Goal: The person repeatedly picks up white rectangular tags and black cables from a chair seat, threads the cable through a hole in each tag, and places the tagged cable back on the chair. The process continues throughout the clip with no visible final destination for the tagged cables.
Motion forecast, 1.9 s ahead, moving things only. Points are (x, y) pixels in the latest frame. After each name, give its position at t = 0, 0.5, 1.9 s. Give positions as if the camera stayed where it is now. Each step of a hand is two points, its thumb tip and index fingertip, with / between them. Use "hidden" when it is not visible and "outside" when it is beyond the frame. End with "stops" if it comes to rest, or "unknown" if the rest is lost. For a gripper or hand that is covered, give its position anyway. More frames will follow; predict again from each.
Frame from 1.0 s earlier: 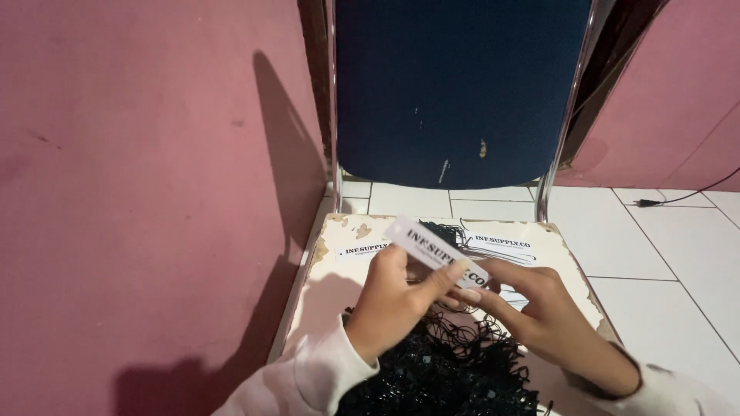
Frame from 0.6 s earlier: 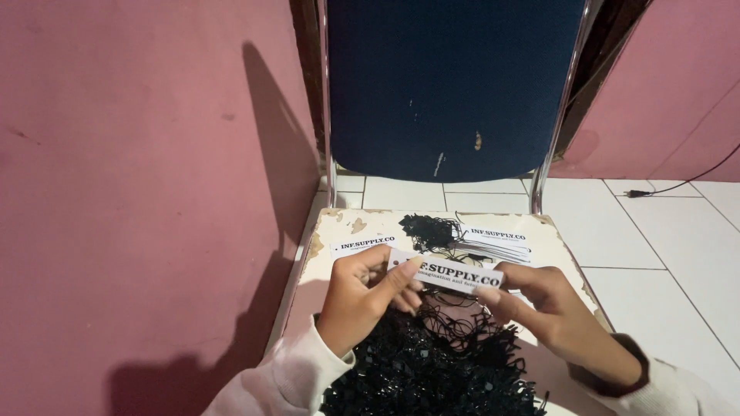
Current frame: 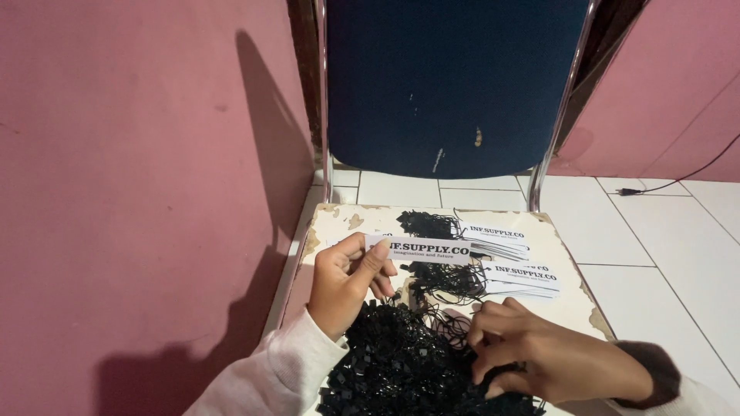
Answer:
white rectangular printed tag: (417, 250) (418, 252) (480, 382)
left hand: (385, 245)/(386, 267) (388, 247)/(382, 270) (442, 351)/(453, 347)
right hand: (483, 396)/(477, 389) (478, 377)/(478, 377) (484, 382)/(481, 380)

